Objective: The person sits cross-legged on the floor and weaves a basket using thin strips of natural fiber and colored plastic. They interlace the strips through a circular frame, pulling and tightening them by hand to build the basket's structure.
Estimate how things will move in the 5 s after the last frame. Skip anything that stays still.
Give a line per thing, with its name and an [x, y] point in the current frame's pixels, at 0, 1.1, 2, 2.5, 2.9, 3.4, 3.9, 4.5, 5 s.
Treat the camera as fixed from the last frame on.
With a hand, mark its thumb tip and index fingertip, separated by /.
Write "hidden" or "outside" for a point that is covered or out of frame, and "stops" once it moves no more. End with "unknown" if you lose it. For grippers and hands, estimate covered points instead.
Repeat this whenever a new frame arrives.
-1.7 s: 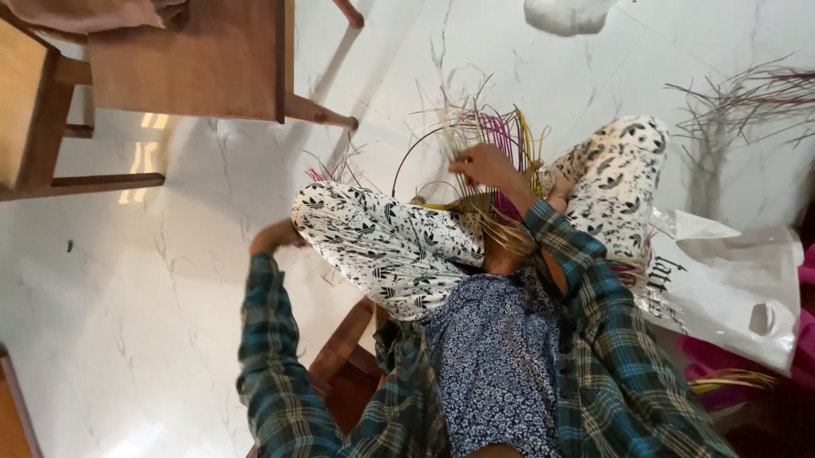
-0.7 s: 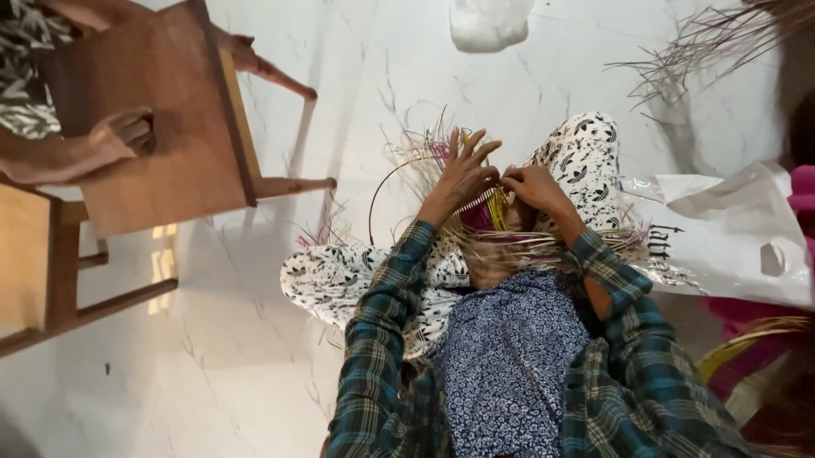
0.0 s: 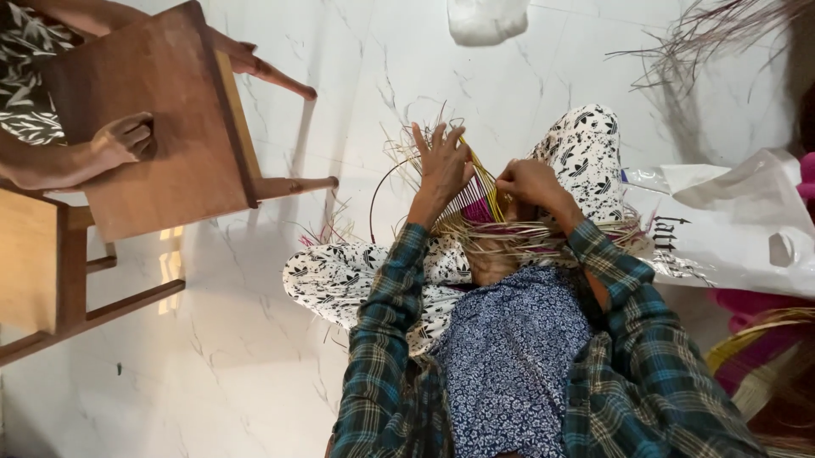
left hand: [470, 162]/[465, 155] [483, 186]/[482, 183] [486, 197]/[489, 191] [486, 197]/[491, 182] [486, 197]/[487, 192] [486, 189]/[488, 183] [494, 189]/[490, 182] [483, 178]/[481, 173] [487, 183]/[487, 176]
right hand: [493, 187]/[499, 189] [486, 163]/[494, 164] [541, 100]/[534, 95] [572, 46]/[584, 22] [503, 171]/[504, 177] [500, 176]/[502, 174] [504, 179]/[504, 174] [493, 182]/[501, 185] [492, 176]/[500, 180]

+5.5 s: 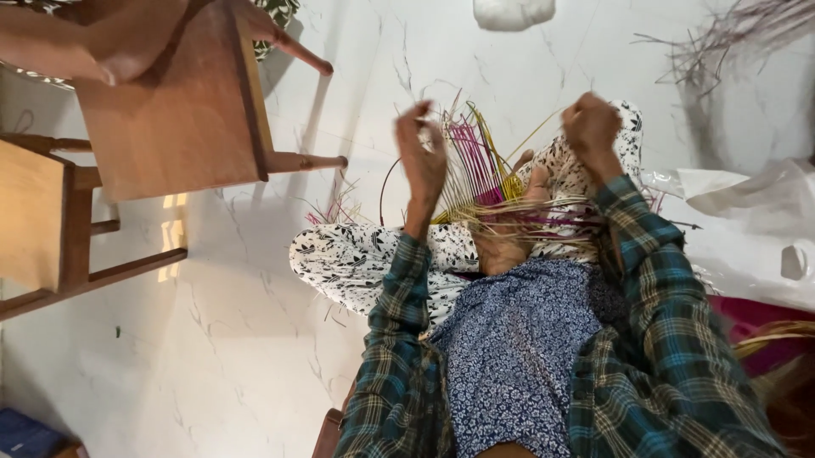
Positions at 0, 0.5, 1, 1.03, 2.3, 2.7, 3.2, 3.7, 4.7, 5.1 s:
left hand: [441, 128]/[439, 106] [532, 163]/[517, 163] [521, 175]/[520, 167] [518, 176]/[516, 169] [492, 161]/[492, 155] [500, 167]/[498, 168] [487, 152]/[495, 136] [519, 166]/[520, 152] [491, 179]/[493, 175] [498, 180]/[504, 173]
right hand: [575, 108]/[580, 115] [687, 64]/[667, 70] [653, 52]/[629, 56] [622, 71]/[602, 71] [507, 175]/[520, 174] [512, 165]/[518, 175] [526, 155]/[533, 149] [618, 56]/[630, 60] [513, 185]/[520, 188] [515, 173]/[525, 186]

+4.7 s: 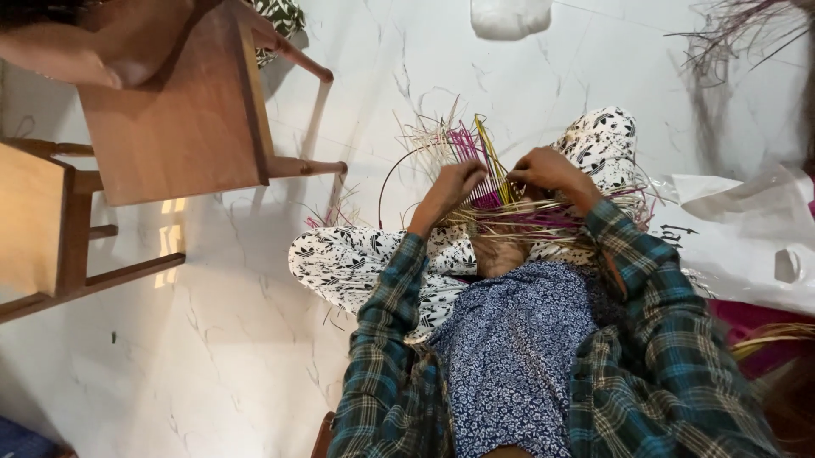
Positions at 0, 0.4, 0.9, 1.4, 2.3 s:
left hand: [487, 176]/[488, 172] [493, 177]/[499, 171] [501, 172]/[510, 162] [512, 175]/[510, 172] [504, 160]/[494, 159]
right hand: [508, 182]/[515, 186] [509, 170]/[519, 183] [578, 95]/[580, 102] [536, 136]/[540, 143] [525, 149]/[525, 147]

